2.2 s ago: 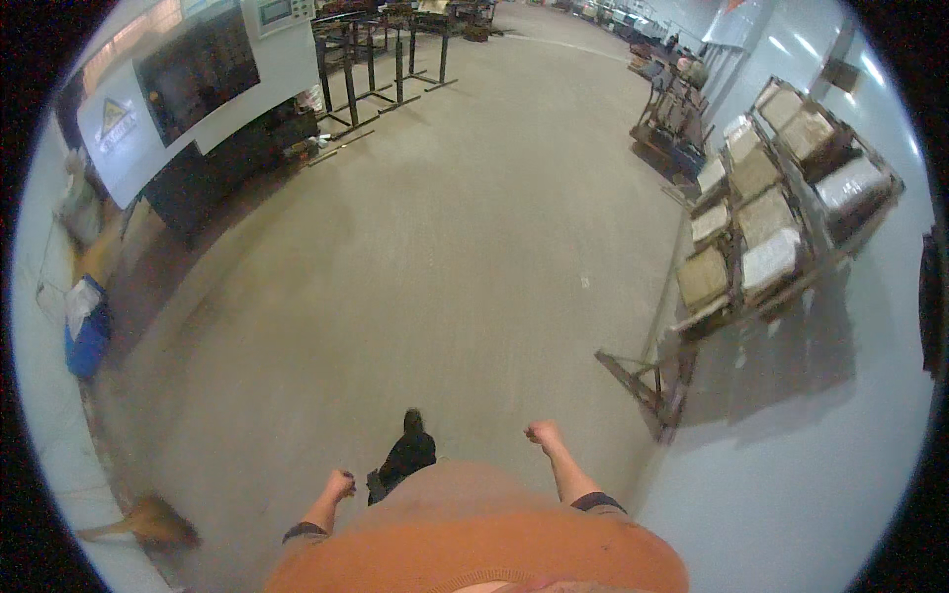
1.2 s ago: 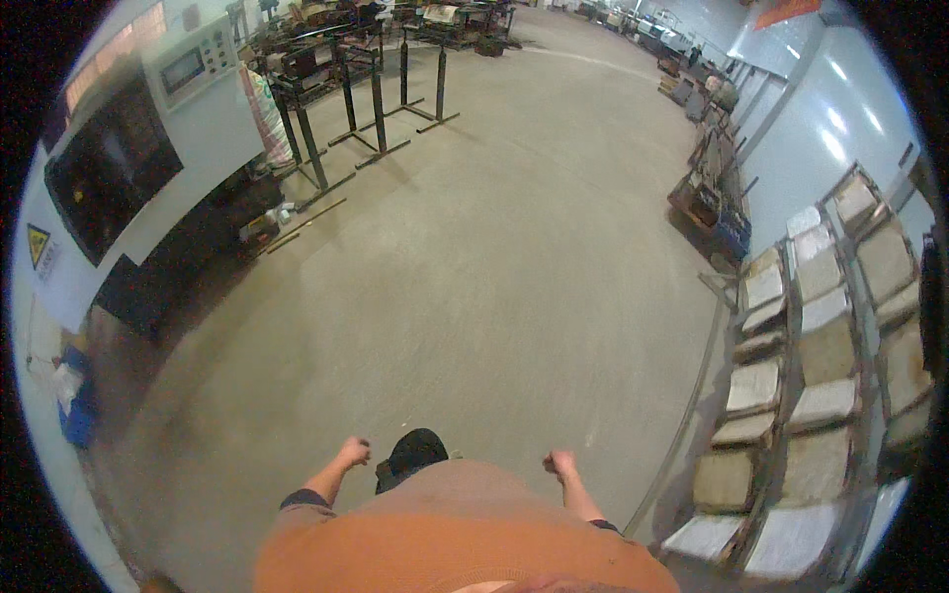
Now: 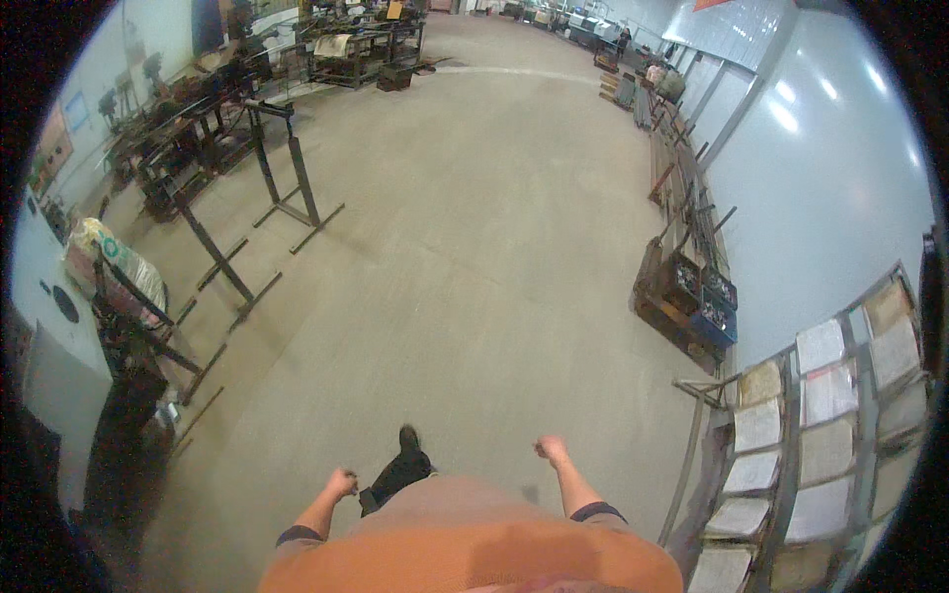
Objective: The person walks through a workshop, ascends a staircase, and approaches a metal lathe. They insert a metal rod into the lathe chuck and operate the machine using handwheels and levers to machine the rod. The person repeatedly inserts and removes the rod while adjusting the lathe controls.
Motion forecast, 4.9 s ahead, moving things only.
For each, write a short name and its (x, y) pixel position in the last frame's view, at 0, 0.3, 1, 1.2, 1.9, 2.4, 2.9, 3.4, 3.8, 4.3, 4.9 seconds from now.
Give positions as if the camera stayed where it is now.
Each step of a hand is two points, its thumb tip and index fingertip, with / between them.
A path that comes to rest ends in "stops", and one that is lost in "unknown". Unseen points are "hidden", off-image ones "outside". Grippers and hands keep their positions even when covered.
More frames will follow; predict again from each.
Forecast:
left hand: (355, 481)/(358, 479) (354, 409)/(356, 412) (378, 269)/(377, 272) (375, 276)/(376, 282) (396, 148)/(396, 152) (367, 167)/(367, 171) (360, 99)/(360, 102) (350, 109)/(350, 112) (334, 97)/(334, 100) (325, 93)/(325, 96) (270, 59)/(271, 62)
right hand: (536, 442)/(535, 446) (520, 395)/(518, 401) (514, 235)/(513, 239) (497, 200)/(496, 203) (486, 162)/(486, 165) (444, 112)/(444, 114) (436, 101)/(437, 103) (398, 70)/(398, 71) (405, 79)/(407, 80) (370, 66)/(371, 67) (326, 63)/(326, 63)

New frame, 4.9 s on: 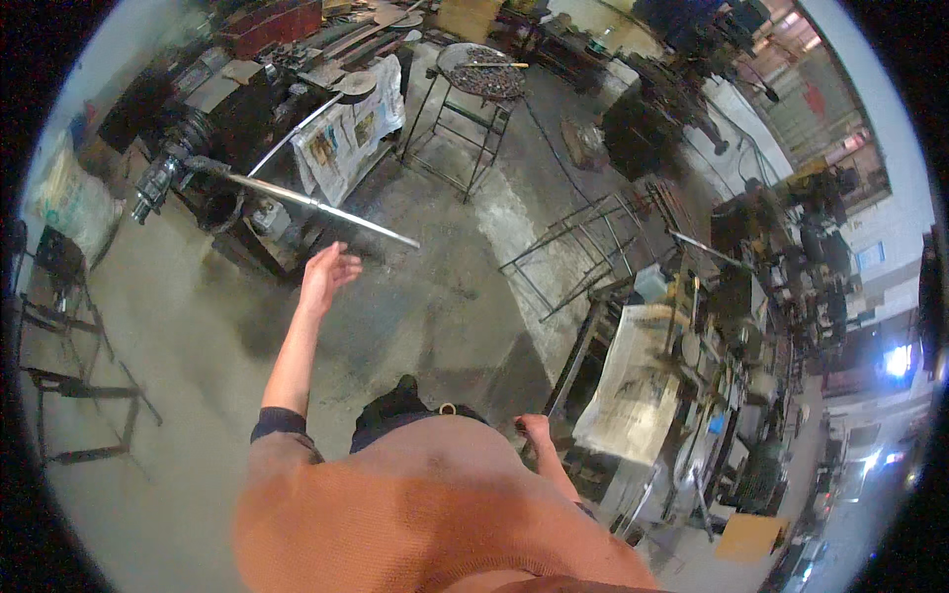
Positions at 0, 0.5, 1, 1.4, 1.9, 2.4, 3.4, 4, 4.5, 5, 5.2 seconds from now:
long steel lathe lever: (311, 203) (319, 202) (300, 222) (307, 220) (264, 265) (231, 259) hidden hidden hidden hidden hidden
open metal frame stand: (571, 259) (571, 259) (571, 259) (576, 246) (565, 259) (556, 281) (563, 290) hidden hidden hidden hidden
left hand: (337, 247)/(348, 253) (362, 221)/(361, 222) (324, 252)/(325, 256) (322, 247)/(321, 253) (292, 319)/(282, 320) (213, 256)/(210, 260) (406, 157)/(402, 156) (503, 141)/(502, 145) (521, 121)/(520, 125) (532, 144)/(527, 148) (541, 143)/(535, 146)
right hand: (521, 420)/(517, 421) (577, 281)/(579, 282) (564, 265)/(572, 264) (576, 262)/(577, 266) (562, 292)/(562, 293) (547, 325)/(549, 327) (568, 279)/(564, 278) (612, 247)/(610, 248) (643, 238)/(641, 237) (674, 226)/(680, 231) (672, 233)/(674, 235)

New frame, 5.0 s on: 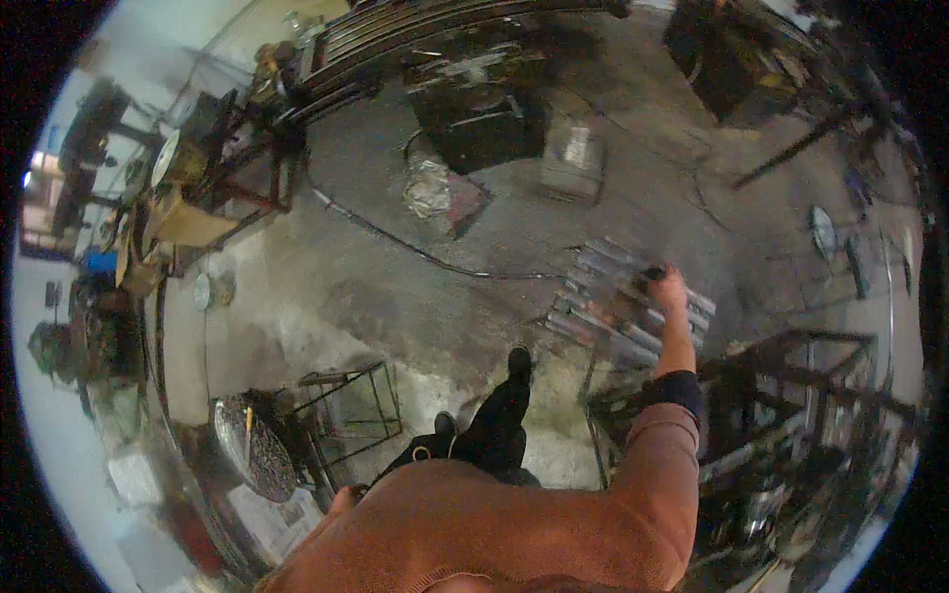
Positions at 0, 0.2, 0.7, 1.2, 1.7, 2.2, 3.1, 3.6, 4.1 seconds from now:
slatted metal stool: (630, 304) (622, 308) (603, 364) (560, 379) (480, 394) (453, 438) (471, 522) (481, 542) (491, 553)
left hand: (365, 494)/(368, 489) (368, 492)/(369, 486) (396, 487)/(395, 477) (384, 482)/(384, 473) (383, 528)/(384, 527) (413, 570)/(416, 567) outside outside outside
right hand: (648, 281)/(665, 268) (653, 281)/(659, 267) (636, 343)/(641, 327) (592, 373)/(599, 356) (505, 401)/(509, 374) (469, 440)/(467, 414) (462, 527)/(458, 510) (480, 551)/(476, 547) (472, 558)/(467, 550)

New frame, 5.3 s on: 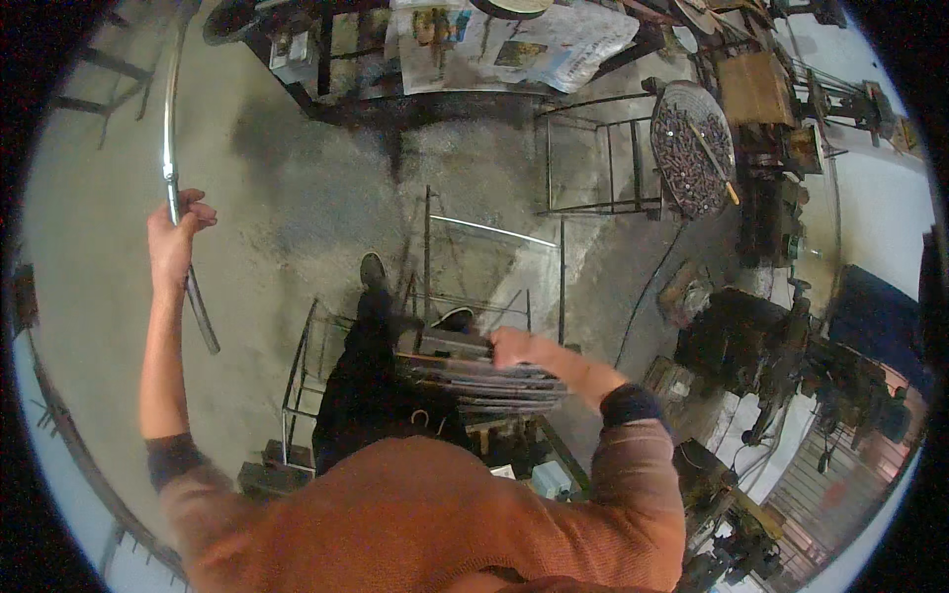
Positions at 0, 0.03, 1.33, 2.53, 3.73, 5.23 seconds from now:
long steel lathe lever: (171, 175) (169, 173) (149, 184) (130, 156) (211, 31) outside
slatted metal stool: (482, 363) (483, 361) (541, 197) (541, 197) hidden hidden
left hand: (188, 216)/(198, 195) (189, 216)/(199, 195) (192, 224)/(194, 210) (175, 225)/(171, 210) (165, 161)/(161, 172) (439, 239)/(431, 243)
right hand: (497, 361)/(496, 349) (501, 352)/(499, 339) (488, 321)/(486, 325) (511, 244)/(513, 244) (599, 158)/(594, 161) (569, 164)/(568, 171)

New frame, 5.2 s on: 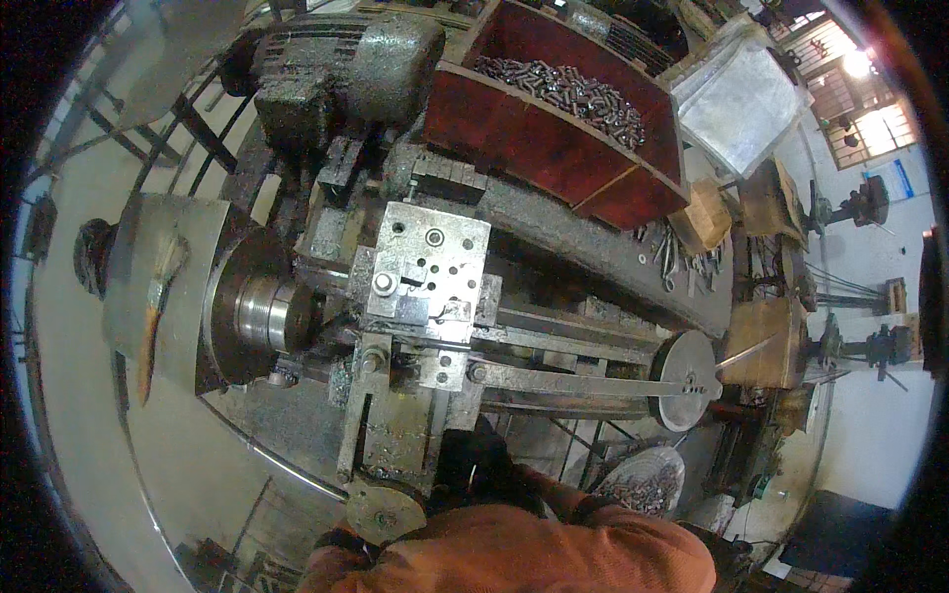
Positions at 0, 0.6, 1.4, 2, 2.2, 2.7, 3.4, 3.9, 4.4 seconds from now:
metal file with yellow handle: (638, 519) (638, 519) (638, 519) (638, 519) (638, 519) (635, 512) (656, 536) (686, 449) hidden
left hand: (361, 525)/(356, 520) (360, 481)/(358, 475) (370, 443)/(371, 438) (261, 409)/(258, 396) (228, 393)/(228, 381) (227, 347)/(222, 321) (244, 356)/(241, 335) (244, 358)/(239, 341) (242, 363)/(236, 348)
right hand: (508, 473)/(506, 476) (513, 455)/(511, 459) (556, 443)/(553, 443) (595, 465)/(594, 446) (637, 499)/(640, 492) (636, 538)/(646, 532) (665, 538)/(659, 532) (701, 437)/(691, 429) (732, 400)/(726, 392)

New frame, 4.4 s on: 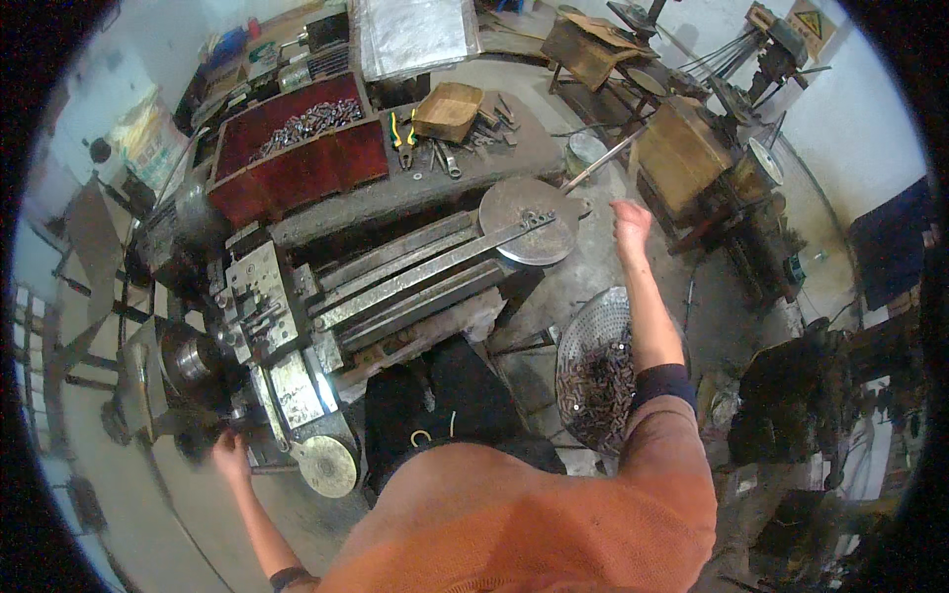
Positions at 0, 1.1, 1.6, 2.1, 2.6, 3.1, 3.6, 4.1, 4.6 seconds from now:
handful of small metal rods: hidden hidden hidden (642, 326) (634, 320) (638, 326) (491, 298) (318, 385) (332, 391)
left hand: (236, 439)/(229, 433) (230, 437)/(223, 433) (228, 435)/(221, 430) (229, 430)/(223, 425) (227, 433)/(219, 428) (242, 437)/(235, 431) (265, 390)/(262, 373) (299, 379)/(320, 379) (312, 385)/(322, 374)
right hand: (616, 204)/(608, 203) (527, 182)/(531, 178) (624, 279)/(618, 276) (643, 320)/(646, 319) (626, 315)/(629, 310) (630, 324)/(636, 318) (488, 315)/(476, 293) (335, 393)/(306, 388) (336, 407)/(312, 394)

